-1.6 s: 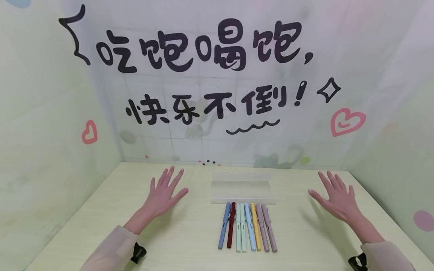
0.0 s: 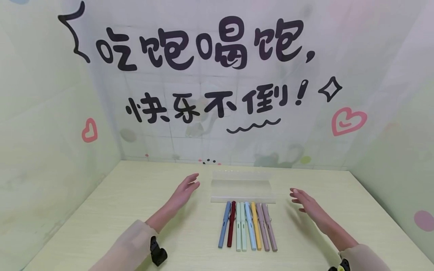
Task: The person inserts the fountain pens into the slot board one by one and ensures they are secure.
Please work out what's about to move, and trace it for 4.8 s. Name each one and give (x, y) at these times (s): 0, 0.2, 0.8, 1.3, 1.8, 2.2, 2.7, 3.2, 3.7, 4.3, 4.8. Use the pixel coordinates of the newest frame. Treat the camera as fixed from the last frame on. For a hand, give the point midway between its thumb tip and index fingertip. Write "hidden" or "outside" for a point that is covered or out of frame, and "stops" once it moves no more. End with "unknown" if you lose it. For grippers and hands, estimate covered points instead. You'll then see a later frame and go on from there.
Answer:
mauve fountain pen: (269, 226) (269, 226) (269, 226) (269, 226) (270, 226) (273, 228) (278, 228) (282, 228) (280, 222) (278, 211) (277, 202)
left hand: (193, 178) (195, 177) (199, 174) (203, 171) (205, 169) (206, 169) stops
right hand: (286, 189) (282, 191) (267, 200) (262, 204) (258, 207) (259, 209) (260, 210) (261, 209) (263, 200) (263, 190) (265, 180)

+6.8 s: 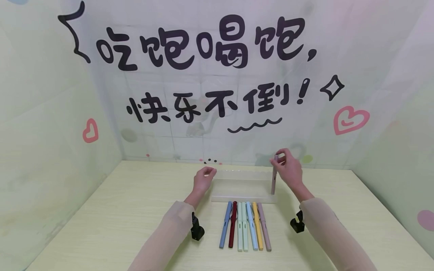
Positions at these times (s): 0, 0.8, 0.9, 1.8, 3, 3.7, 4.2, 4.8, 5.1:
right hand: (267, 157) (264, 163) (264, 163) (264, 163) (271, 161) (269, 178) (257, 202) (254, 207) (256, 208)

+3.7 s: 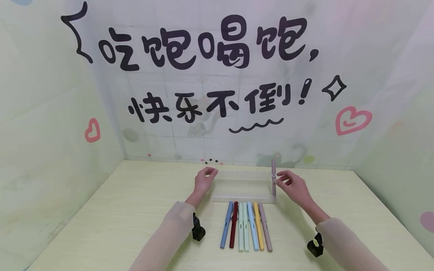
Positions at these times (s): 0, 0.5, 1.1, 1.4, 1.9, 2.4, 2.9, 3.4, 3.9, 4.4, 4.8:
mauve fountain pen: (265, 227) (265, 227) (269, 228) (273, 229) (274, 230) (275, 229) (274, 227) (273, 223) (273, 214) (273, 202) (274, 192)
right hand: (270, 178) (258, 202) (255, 207) (257, 208) (258, 208) (258, 208) (257, 205) (258, 200) (259, 192) (259, 179) (262, 170)

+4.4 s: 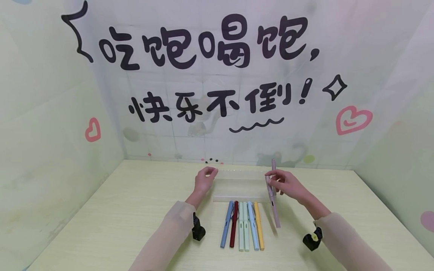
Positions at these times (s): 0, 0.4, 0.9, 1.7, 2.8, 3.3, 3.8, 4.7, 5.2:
mauve fountain pen: (273, 202) (274, 191) (274, 180) (272, 175) (269, 178) stops
right hand: (260, 179) (262, 169) (265, 160) (266, 156) (263, 162) stops

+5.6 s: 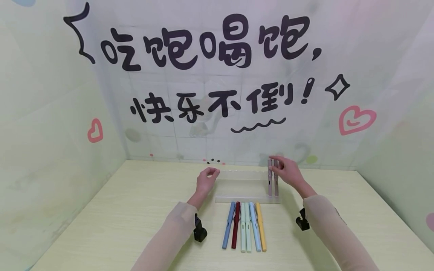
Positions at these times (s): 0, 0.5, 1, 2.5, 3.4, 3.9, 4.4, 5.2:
yellow fountain pen: (261, 227) (261, 227) (261, 227) (261, 227) (266, 230) stops
right hand: (263, 162) (272, 162) (269, 178) (251, 206) (253, 211) (254, 211) (255, 209) (255, 205)

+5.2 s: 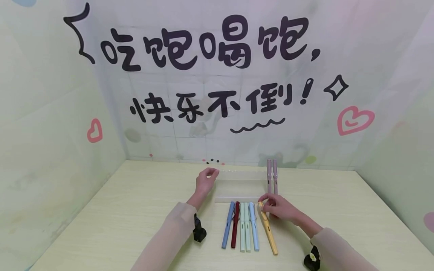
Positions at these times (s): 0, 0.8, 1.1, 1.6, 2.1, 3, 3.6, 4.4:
yellow fountain pen: (268, 228) (267, 222) (267, 219) (268, 212) (269, 204) (270, 194) (269, 187) (269, 177)
right hand: (255, 205) (255, 200) (256, 197) (256, 190) (257, 183) (260, 174) (260, 168) (262, 158)

